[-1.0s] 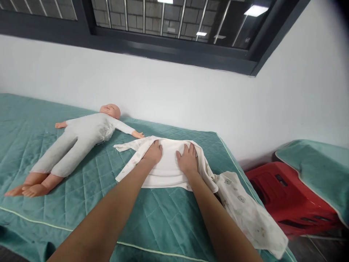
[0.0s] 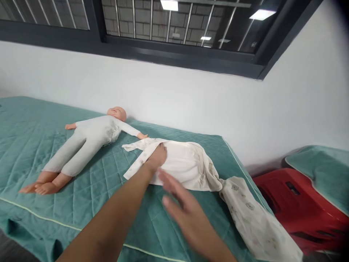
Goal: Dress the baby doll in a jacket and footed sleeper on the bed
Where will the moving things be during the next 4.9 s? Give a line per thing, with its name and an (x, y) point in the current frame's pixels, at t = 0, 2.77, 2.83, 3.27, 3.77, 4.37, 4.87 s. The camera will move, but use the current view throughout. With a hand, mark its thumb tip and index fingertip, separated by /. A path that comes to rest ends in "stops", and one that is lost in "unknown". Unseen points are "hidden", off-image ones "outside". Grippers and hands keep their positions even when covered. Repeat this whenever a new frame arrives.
left hand: (165, 146)/(162, 143) (164, 158)/(162, 152) (164, 158)/(162, 152) (164, 159)/(162, 153) (164, 158)/(162, 152) (163, 159)/(162, 155) (163, 159)/(162, 155)

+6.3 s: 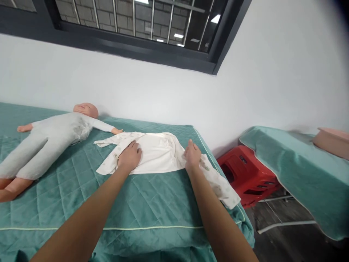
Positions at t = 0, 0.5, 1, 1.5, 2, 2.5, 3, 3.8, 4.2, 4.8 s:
left hand: (139, 148)/(140, 145) (139, 147)/(140, 144) (140, 148)/(139, 144) (139, 148)/(139, 144) (139, 147)/(139, 143) (139, 148)/(139, 145) (139, 148)/(139, 144) (139, 148)/(139, 144) (139, 148)/(139, 144) (175, 173)/(178, 168)
right hand: (190, 137)/(188, 148) (181, 151)/(186, 145) (181, 148)/(182, 144) (191, 138)/(193, 136) (201, 140)/(201, 143) (196, 143)/(197, 142) (199, 144)/(197, 136) (162, 146)/(161, 146) (181, 139)/(179, 139) (180, 144)/(178, 141)

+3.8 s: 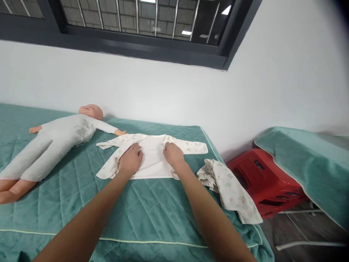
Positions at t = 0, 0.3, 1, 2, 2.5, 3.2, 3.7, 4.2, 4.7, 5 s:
left hand: (140, 151)/(141, 147) (140, 151)/(141, 147) (177, 181)/(181, 175) (122, 165)/(128, 158) (121, 165)/(119, 157) (113, 161)/(116, 160) (116, 171)/(123, 164) (131, 173)/(132, 173) (131, 170)/(133, 170) (130, 170)/(131, 171)
right hand: (165, 149)/(164, 149) (186, 142)/(183, 142) (185, 147)/(183, 143) (184, 148)/(179, 141) (161, 158)/(162, 149) (132, 138)/(134, 132) (148, 143)/(150, 136) (145, 142)/(148, 140) (149, 139)/(148, 136) (145, 136)/(147, 135)

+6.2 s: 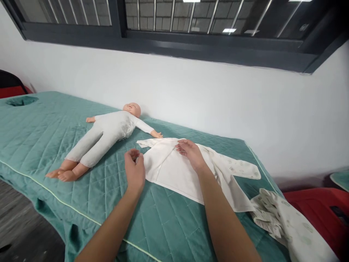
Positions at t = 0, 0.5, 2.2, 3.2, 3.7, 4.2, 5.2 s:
white patterned baby jacket: (185, 171) (183, 169) (235, 191) (170, 171) (177, 170) (178, 170) (172, 166)
baby doll: (110, 128) (110, 128) (197, 160) (198, 163) (208, 167) stops
left hand: (141, 153)/(136, 148) (149, 138)/(150, 136) (186, 156)/(191, 149) (169, 152)/(168, 149) (159, 142)/(160, 145) (161, 144)/(162, 147) (144, 136)/(141, 134)
right hand: (180, 143)/(179, 142) (175, 148)/(173, 149) (213, 125)/(218, 126) (173, 141)/(168, 136) (174, 143)/(175, 139) (174, 147)/(178, 144) (230, 151)/(232, 153)

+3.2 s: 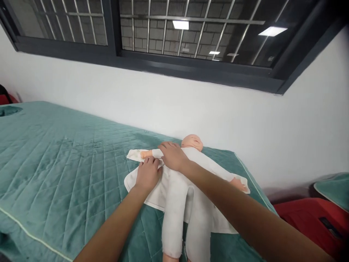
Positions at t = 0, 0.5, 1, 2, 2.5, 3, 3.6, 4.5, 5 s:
white patterned baby jacket: (161, 188) (168, 187) (168, 187) (163, 182) (161, 181) (158, 179) (191, 177) (177, 174) (172, 172)
baby doll: (189, 178) (199, 182) (200, 183) (199, 184) (197, 182) (188, 178) (179, 179) (177, 182) (176, 181)
left hand: (160, 167)/(159, 163) (150, 157)/(151, 160) (152, 159)/(152, 161) (135, 150)/(131, 147) (147, 154)/(146, 151) (162, 150)/(161, 152) (183, 156)/(183, 157) (176, 203)/(174, 206) (144, 171)/(143, 164)
right hand: (163, 155)/(159, 150) (165, 158)/(166, 153) (165, 161)/(169, 157) (219, 165)/(221, 166) (213, 163)/(218, 161) (208, 163)/(213, 161) (194, 169)/(199, 157) stops

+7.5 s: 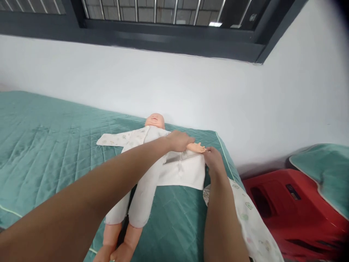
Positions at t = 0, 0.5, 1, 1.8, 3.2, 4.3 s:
white patterned baby jacket: (177, 166) (173, 160) (167, 152) (147, 154) (146, 150) (149, 152)
left hand: (185, 148)/(187, 147) (189, 153)/(183, 153) (169, 137)/(167, 138) (160, 131)/(165, 128) (119, 168)/(125, 168) (121, 167)/(122, 171)

